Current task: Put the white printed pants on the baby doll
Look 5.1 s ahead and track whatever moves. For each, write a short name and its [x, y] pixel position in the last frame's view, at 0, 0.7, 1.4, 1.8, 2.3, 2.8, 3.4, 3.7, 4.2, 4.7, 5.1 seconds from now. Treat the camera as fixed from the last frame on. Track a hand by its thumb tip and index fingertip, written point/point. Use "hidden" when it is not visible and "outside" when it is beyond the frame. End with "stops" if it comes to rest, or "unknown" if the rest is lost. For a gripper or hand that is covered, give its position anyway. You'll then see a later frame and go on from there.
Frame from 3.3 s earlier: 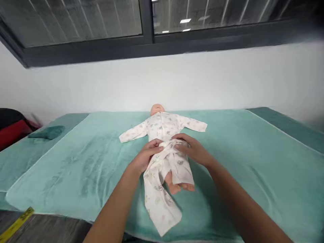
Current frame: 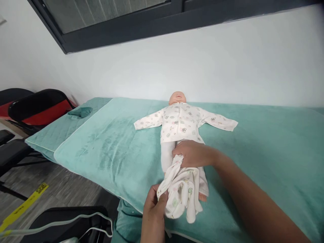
white printed baby pants: [182, 187] [173, 175] [175, 175] [177, 174] [173, 169] [174, 177] [177, 174] [175, 171] [176, 171] [176, 163] [176, 163]
left hand: [168, 189]/[166, 189] [156, 153]/[156, 152] [158, 166]/[156, 163] [166, 178]/[170, 179] [154, 169]/[155, 176] [168, 189]/[172, 180] [168, 183]/[167, 172] [157, 156]/[155, 153] [165, 173]/[159, 186] [154, 147]/[154, 150] [160, 151]/[162, 146]
right hand: [181, 165]/[181, 165] [172, 162]/[172, 158] [173, 165]/[172, 157] [174, 165]/[174, 158] [176, 162]/[172, 154] [176, 164]/[172, 156] [181, 163]/[173, 153] [177, 161]/[174, 153] [172, 155]/[175, 153] [179, 145]/[181, 146] [179, 146]/[176, 144]

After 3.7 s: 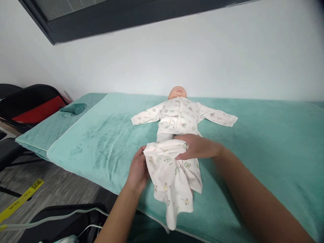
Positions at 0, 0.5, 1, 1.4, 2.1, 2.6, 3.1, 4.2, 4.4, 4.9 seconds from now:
white printed baby pants: [173, 170] [174, 169] [174, 161] [174, 161] [175, 162] [175, 162] [175, 162] [175, 164] [175, 164] [174, 153]
white printed baby shirt: [179, 117] [179, 117] [179, 117] [179, 117] [179, 117] [178, 114] [178, 119] [172, 118] stops
left hand: [155, 154]/[153, 151] [163, 172]/[157, 185] [152, 145]/[152, 148] [158, 149]/[160, 143] [158, 127]/[159, 128] [174, 131]/[175, 129] [142, 130]/[140, 127] [163, 151]/[166, 149] [162, 153]/[161, 152] [160, 125]/[158, 128]
right hand: [176, 159]/[172, 151] [170, 153]/[174, 150] [178, 142]/[179, 143] [178, 144]/[174, 141] [180, 129]/[181, 127] [184, 126]/[188, 131] unknown

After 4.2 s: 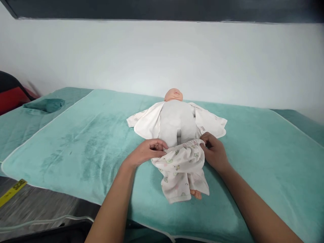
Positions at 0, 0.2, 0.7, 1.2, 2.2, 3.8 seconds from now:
white printed baby pants: [181, 167] [182, 167] [180, 155] [176, 148] stops
left hand: [166, 154]/[168, 151] [166, 157]/[163, 155] [160, 127]/[158, 130] unknown
right hand: [200, 145]/[204, 146] [200, 145]/[201, 142] [197, 133]/[196, 134] [189, 118]/[196, 124] [188, 112]/[182, 111] [190, 125]/[190, 126]

